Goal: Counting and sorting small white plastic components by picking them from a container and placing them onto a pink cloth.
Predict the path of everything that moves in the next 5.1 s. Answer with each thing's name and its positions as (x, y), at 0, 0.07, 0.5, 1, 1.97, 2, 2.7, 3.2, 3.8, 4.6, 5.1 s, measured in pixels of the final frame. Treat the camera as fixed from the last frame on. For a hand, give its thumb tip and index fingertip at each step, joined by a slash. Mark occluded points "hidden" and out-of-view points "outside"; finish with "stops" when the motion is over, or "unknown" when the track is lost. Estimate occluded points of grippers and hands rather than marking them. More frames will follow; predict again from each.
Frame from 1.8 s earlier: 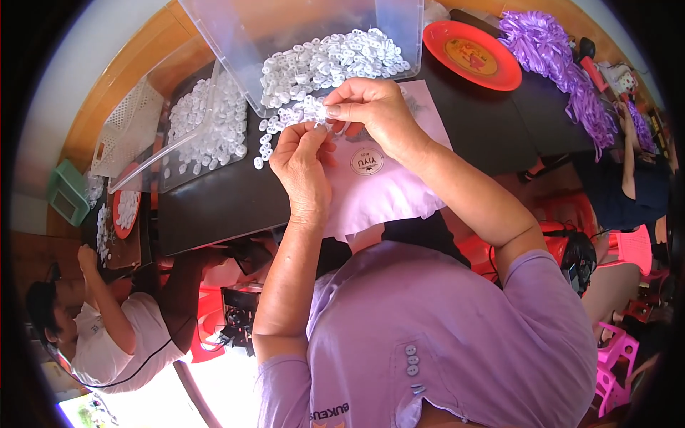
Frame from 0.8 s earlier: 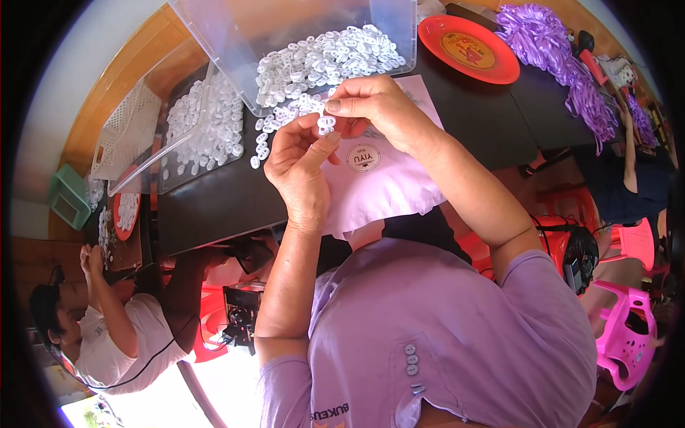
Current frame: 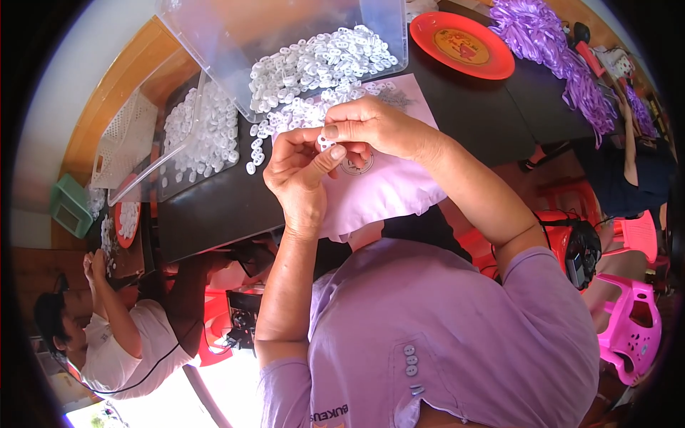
small white plastic piece: (325, 142) (327, 140) (328, 147) (328, 152) (200, 133) (161, 128) hidden hidden hidden hidden hidden
left hand: (342, 148)/(320, 133) (345, 144)/(322, 132) (346, 152)/(321, 142) (353, 156)/(320, 150) (214, 123)/(182, 130) (177, 117)/(148, 125) (319, 140)/(318, 135) (316, 139)/(315, 136) (323, 139)/(321, 136) (315, 119)/(320, 122) (323, 128)/(326, 121)
right hand: (325, 135)/(335, 150) (326, 131)/(336, 147) (327, 137)/(340, 154) (329, 136)/(337, 156) (340, 96)/(347, 120) (343, 91)/(350, 116) (334, 96)/(342, 120) (333, 98)/(343, 119) (336, 97)/(346, 119) (330, 119)/(328, 113) (340, 104)/(337, 101)

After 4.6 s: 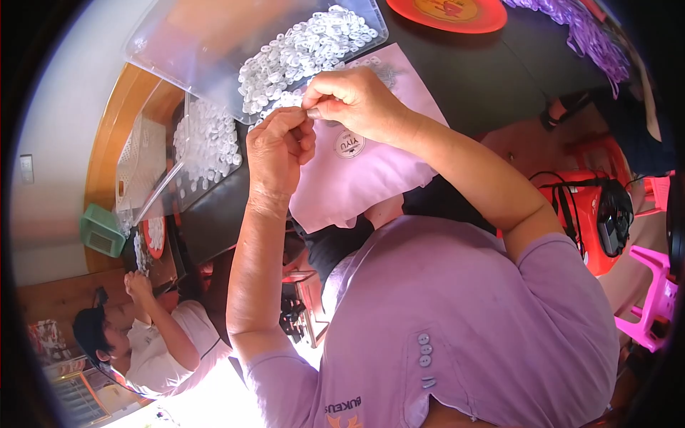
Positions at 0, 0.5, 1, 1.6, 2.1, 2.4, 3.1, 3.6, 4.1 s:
small white plastic piece: (304, 110) (312, 108) (319, 107) (307, 110) stops
left hand: (299, 112)/(306, 113) (316, 117)/(316, 110) (317, 111)/(319, 115) (313, 114)/(309, 113) (294, 117)/(296, 114) (298, 115)/(302, 117) (305, 118)/(304, 116) stops
right hand: (315, 109)/(311, 103) (320, 92)/(317, 89) (317, 98)/(316, 101) (311, 102)/(310, 103) (314, 103)/(313, 101) (318, 107)/(315, 104) (319, 109)/(316, 107) stops

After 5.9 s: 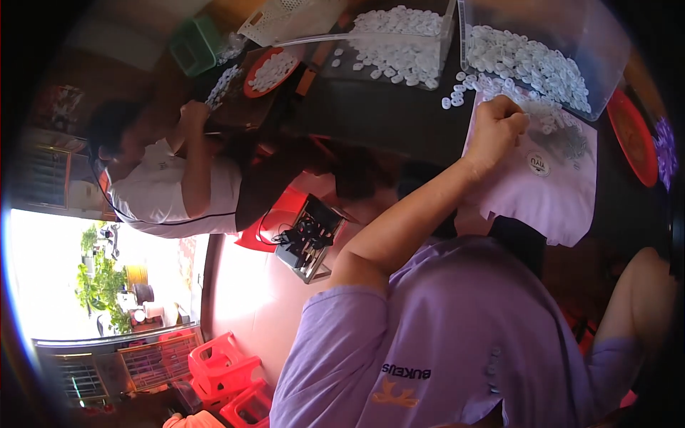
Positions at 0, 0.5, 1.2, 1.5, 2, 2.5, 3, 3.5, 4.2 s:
small white plastic piece: hidden hidden hidden (516, 163) (518, 163) (517, 164) (495, 127) hidden hidden
left hand: (523, 119)/(523, 124) (514, 112)/(515, 117) (526, 168)/(525, 162) (514, 166)/(505, 164) (514, 165)/(506, 164) (513, 164)/(506, 165) (487, 129)/(489, 129) (485, 77)/(501, 82) (495, 86)/(498, 88)

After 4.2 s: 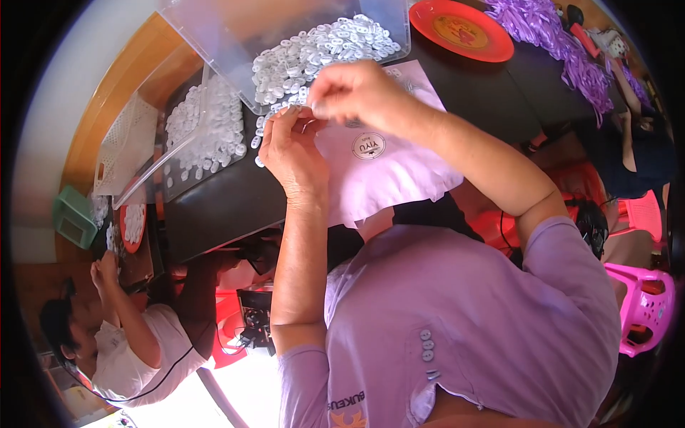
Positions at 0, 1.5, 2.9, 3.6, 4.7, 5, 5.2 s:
small white plastic piece: hidden (326, 101) (338, 123) (335, 121) (334, 101) (329, 107) (332, 107)
left hand: (289, 111)/(295, 109) (326, 110)/(317, 100) (355, 126)/(328, 118) (353, 122)/(327, 114) (332, 104)/(331, 109) (328, 106)/(334, 113) (331, 107)/(338, 116)
right hand: (319, 110)/(316, 107) (332, 97)/(336, 105) (338, 113)/(346, 131) (336, 108)/(344, 127) (334, 93)/(339, 102) (332, 99)/(336, 101) (333, 100)/(336, 101)

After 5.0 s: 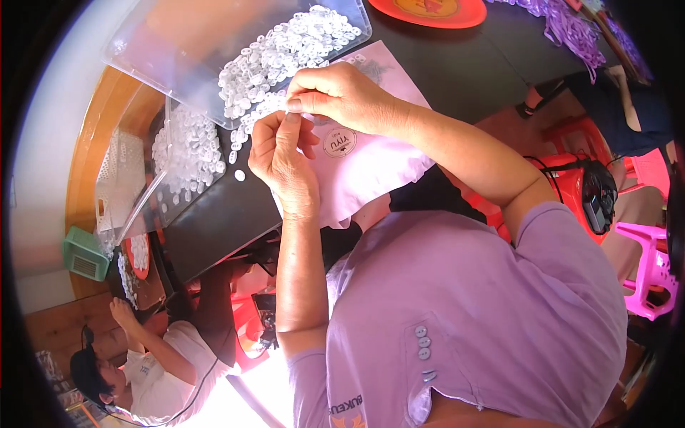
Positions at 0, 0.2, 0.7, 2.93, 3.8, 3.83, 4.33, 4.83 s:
small white plastic piece: (291, 111) (295, 110) (294, 103) (292, 102) (296, 101) (296, 102) (297, 97) (295, 112)
left hand: (289, 111)/(297, 117) (293, 111)/(302, 118) (286, 113)/(292, 115) (290, 108)/(296, 113) (296, 111)/(300, 116) (296, 111)/(300, 116) (302, 108)/(296, 112) (314, 117)/(293, 95)
right hand: (292, 103)/(298, 103) (293, 104)/(299, 103) (299, 90)/(297, 84) (297, 97)/(289, 94) (297, 97)/(300, 104) (297, 98)/(300, 104) (296, 87)/(305, 101) (295, 100)/(304, 117)

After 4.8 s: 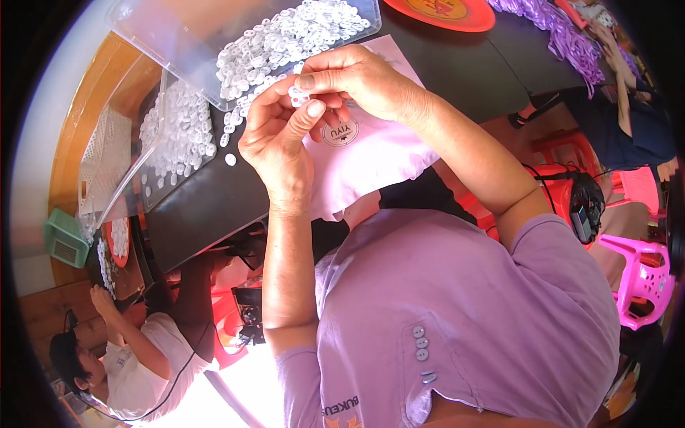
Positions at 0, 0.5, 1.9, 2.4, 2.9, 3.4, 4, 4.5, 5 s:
small white plastic piece: (299, 95) (301, 104) (304, 114) (300, 88) hidden hidden hidden hidden hidden
left hand: (319, 101)/(298, 77) (317, 106)/(297, 92) (325, 116)/(292, 108) (298, 93)/(296, 96) (292, 96)/(299, 101) (274, 115)/(276, 118) (300, 117)/(296, 117) (297, 118)/(295, 118) (311, 131)/(308, 132)
right hand: (300, 83)/(306, 102) (301, 90)/(304, 108) (303, 105)/(311, 121) (300, 81)/(308, 94) (298, 89)/(302, 91) (373, 47)/(379, 45) (374, 53)/(377, 50) (397, 112)/(401, 107) (370, 89)/(370, 80)

